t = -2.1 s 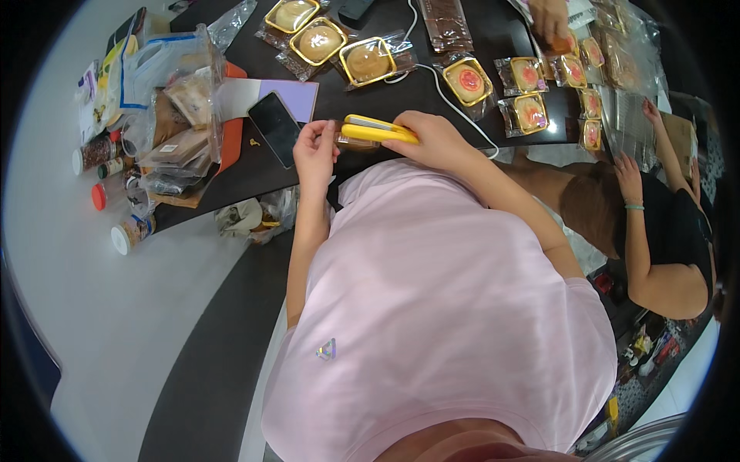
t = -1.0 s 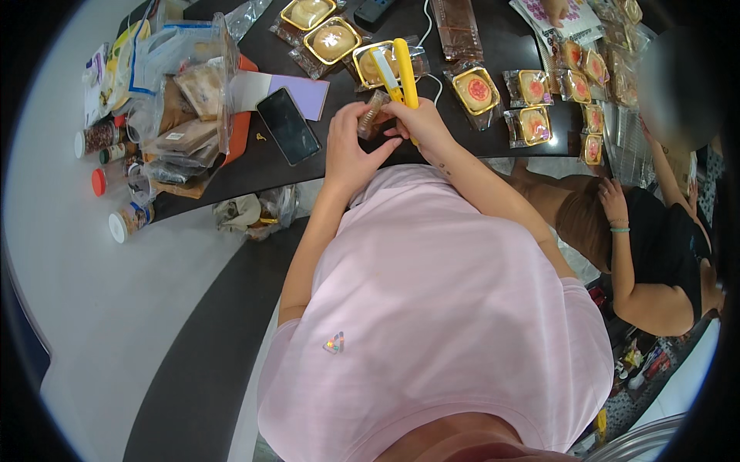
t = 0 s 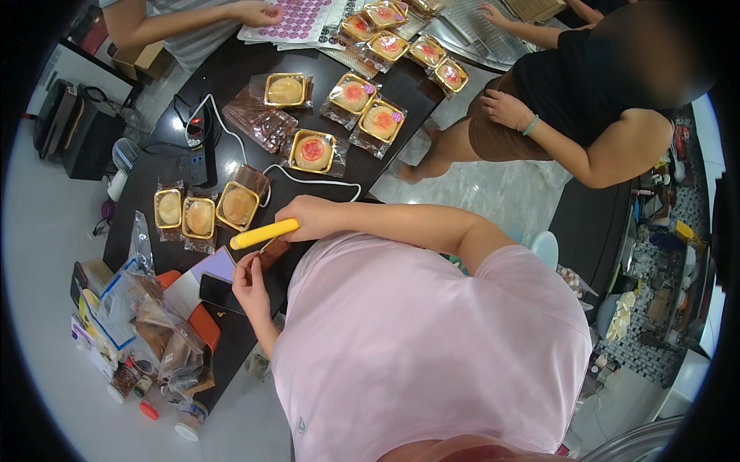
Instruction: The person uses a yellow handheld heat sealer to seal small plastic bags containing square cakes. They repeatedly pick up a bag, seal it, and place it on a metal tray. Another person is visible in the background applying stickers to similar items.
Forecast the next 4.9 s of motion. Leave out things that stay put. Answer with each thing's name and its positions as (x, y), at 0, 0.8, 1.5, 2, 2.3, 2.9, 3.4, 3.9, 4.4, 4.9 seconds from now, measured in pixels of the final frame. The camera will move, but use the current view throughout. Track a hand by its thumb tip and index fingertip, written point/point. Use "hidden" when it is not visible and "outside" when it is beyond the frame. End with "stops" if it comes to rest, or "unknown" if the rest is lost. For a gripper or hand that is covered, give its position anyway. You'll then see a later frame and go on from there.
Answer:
yellow handheld heat sealer: (266, 233) (288, 224) (277, 211) (242, 190) (264, 180) (281, 215) (280, 217) (282, 216) (297, 229) (304, 227)
bagged plain cake in gold tray: (272, 251) (270, 245) (262, 235) (271, 254) (273, 235) (279, 241) (280, 242) (281, 245) (157, 208) (141, 216)
left hand: (255, 259)/(256, 254) (256, 248)/(258, 245) (291, 233)/(242, 233) (268, 264)/(252, 216) (270, 239)/(262, 225) (266, 243)/(255, 229) (265, 231)/(267, 220) (269, 238)/(273, 233) (144, 229)/(146, 221) (135, 225)/(138, 226)
right hand: (288, 242)/(285, 232) (301, 231)/(297, 207) (284, 219)/(294, 209) (255, 219)/(253, 210) (267, 212)/(274, 208) (294, 221)/(288, 201) (291, 222)/(294, 207) (291, 224)/(298, 211) (304, 229)/(302, 205) (344, 143)/(345, 142)

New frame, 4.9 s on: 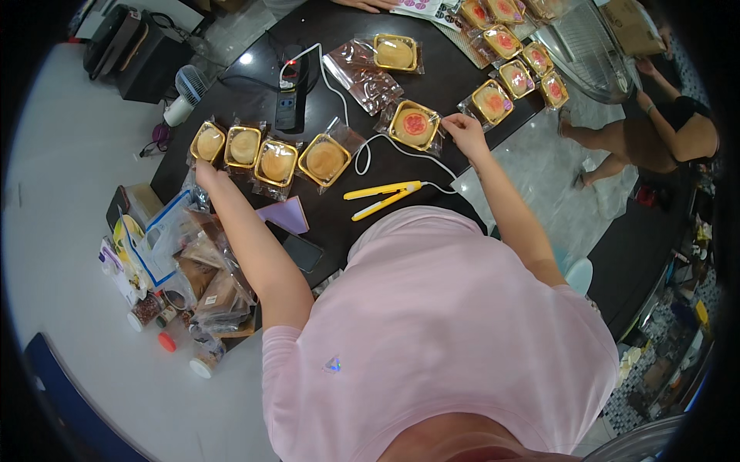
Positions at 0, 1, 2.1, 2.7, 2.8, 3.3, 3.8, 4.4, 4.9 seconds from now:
bagged red-stamped cake in gold tray: (414, 125) (370, 179) (405, 164) (421, 144) (421, 140) (414, 123) (422, 120) stops
left hand: (198, 151)/(200, 151) (351, 168)/(347, 148) (365, 153)/(363, 144) (395, 132)/(395, 127) (396, 129)/(396, 124) (390, 114)/(389, 112) (400, 109)/(400, 112) stops
right hand: (443, 124)/(443, 123) (385, 150)/(381, 148) (419, 142)/(415, 140) (439, 125)/(433, 120) (439, 123)/(433, 118) (436, 117)/(433, 114) (441, 118)/(438, 120) stops

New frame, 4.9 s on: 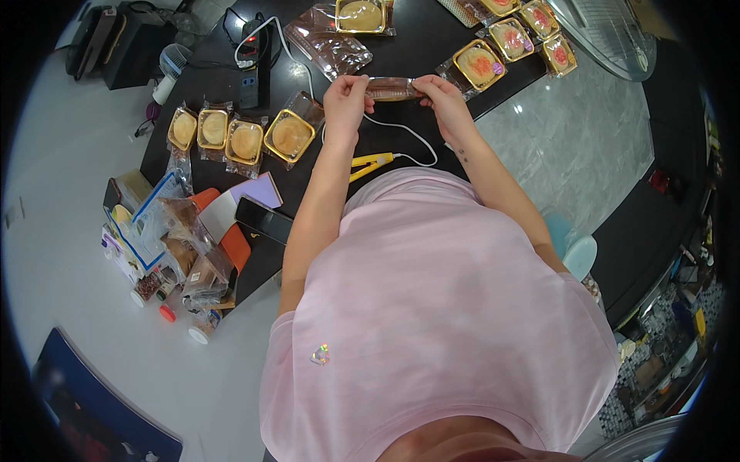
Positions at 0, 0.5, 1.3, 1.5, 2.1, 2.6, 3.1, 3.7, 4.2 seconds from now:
yellow handheld heat sealer: (367, 164) (356, 168) (413, 86) (406, 81) (412, 78) (407, 72) (408, 66) (403, 58) (389, 47)
bagged red-stamped cake in gold tray: (391, 89) (393, 78) (379, 80) (374, 80) (379, 81) (380, 80) (381, 78) (371, 82) (376, 85)
left hand: (366, 76)/(366, 81) (366, 63)/(367, 69) (356, 66)/(356, 73) (356, 65)/(356, 70) (362, 60)/(363, 64) (365, 53)/(365, 55) (371, 63)/(358, 45) (391, 99)/(350, 52) (388, 105)/(374, 88)
right hand: (418, 82)/(413, 83) (367, 178)/(353, 159) (420, 104)/(438, 80) (415, 97)/(429, 76) (420, 93)/(433, 81) (413, 84)/(432, 83) (417, 80)/(433, 89) (405, 79)/(417, 80) (384, 77)/(392, 70)

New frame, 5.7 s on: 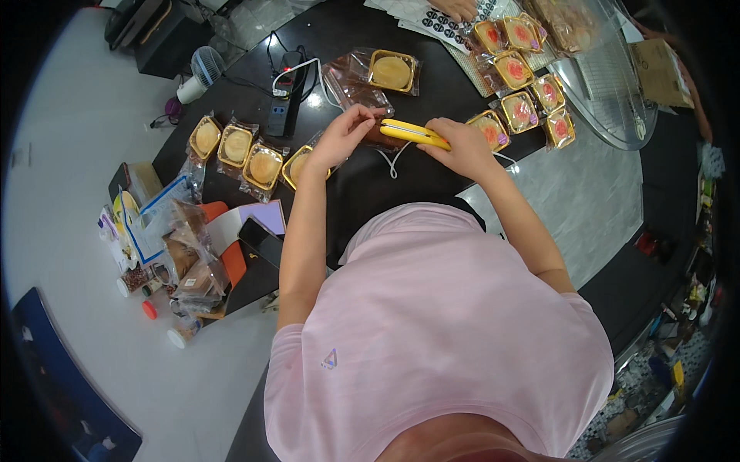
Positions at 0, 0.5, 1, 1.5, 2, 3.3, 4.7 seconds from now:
yellow handheld heat sealer: (415, 134) (405, 127) (410, 124) (408, 121) (414, 103) (388, 143) (395, 157)
bagged red-stamped cake in gold tray: (385, 135) (384, 134) (390, 126) (391, 127) (380, 125) (365, 174) (369, 172)
left hand: (372, 121)/(374, 122) (371, 114)/(372, 107) (404, 142)/(372, 111) (403, 143)/(372, 113) (387, 138)/(364, 110) (350, 154)/(356, 148) (362, 148)/(364, 142)
right hand: (424, 150)/(431, 129) (413, 142)/(424, 129) (413, 136)/(429, 132) (409, 132)/(428, 130) (420, 118)/(423, 121) (391, 154)/(399, 155) (394, 169)/(408, 168)

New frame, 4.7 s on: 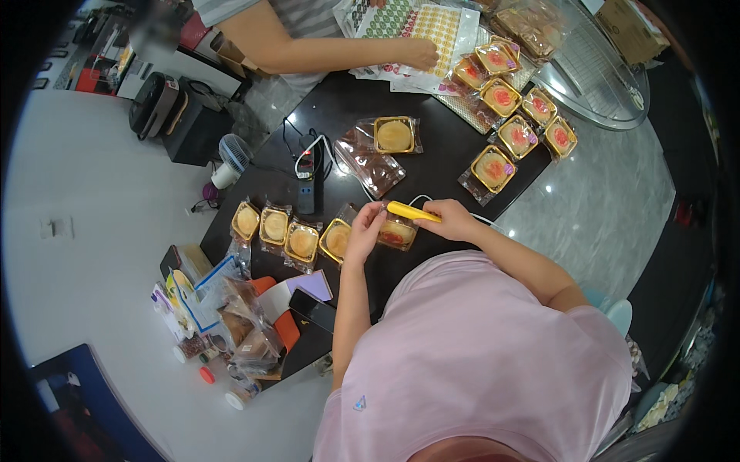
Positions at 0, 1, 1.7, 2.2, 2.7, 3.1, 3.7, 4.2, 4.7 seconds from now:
yellow handheld heat sealer: (414, 214) (424, 204) (417, 204) (399, 244) (414, 244) stops
bagged red-stamped cake in gold tray: (397, 232) (399, 225) (401, 236) (390, 174) (452, 129) stops
bagged plain cake in gold tray: (336, 240) (336, 240) (336, 240) (336, 240) (336, 240) (336, 240) (336, 240) (341, 237) (358, 254)
left hand: (385, 212)/(386, 206) (386, 200)/(385, 194) (391, 207)/(394, 205) (358, 174)/(367, 174) (445, 151)/(433, 146) (499, 223)/(523, 201) (416, 266)/(420, 246) (341, 254)/(330, 249) (337, 235)/(344, 222)
right hand: (416, 225)/(430, 221) (429, 216)/(439, 213) (424, 213)/(433, 217) (418, 252)/(416, 231) (451, 225)/(455, 216) (472, 204)/(475, 196) (404, 237)/(402, 224) (356, 235)/(356, 228) (359, 233)/(354, 220)

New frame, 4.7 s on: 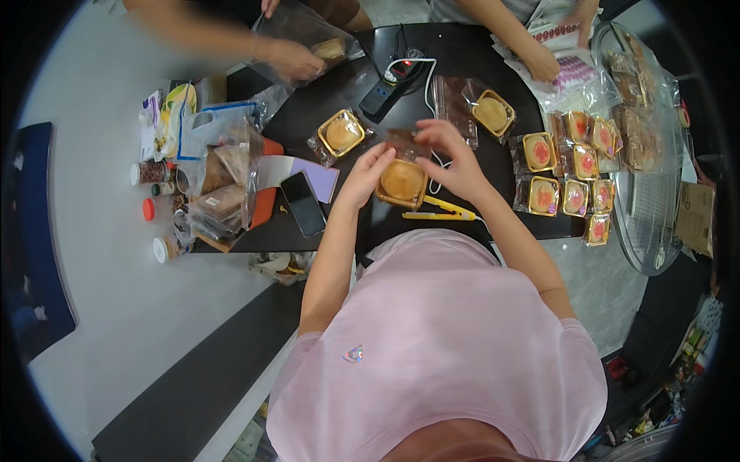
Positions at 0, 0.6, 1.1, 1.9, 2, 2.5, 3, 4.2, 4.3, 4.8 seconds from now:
bagged plain cake in gold tray: (401, 181) (390, 158) (391, 159) (396, 163) (396, 163) (390, 151) (394, 161) stops
left hand: (390, 151)/(401, 145) (370, 147)/(366, 134) (368, 148)/(367, 143) (373, 149)/(374, 139) (372, 150)/(374, 142) (367, 149)/(369, 147) (368, 154)/(372, 159) (372, 147)/(375, 157) stops
right hand: (420, 164)/(424, 150) (403, 150)/(404, 149) (406, 148)/(406, 146) (408, 144)/(408, 142) (409, 144)/(408, 141) (412, 149)/(412, 147) (412, 158)/(413, 158) (416, 155)/(416, 156) (416, 157)/(417, 159) (440, 216)/(441, 193)

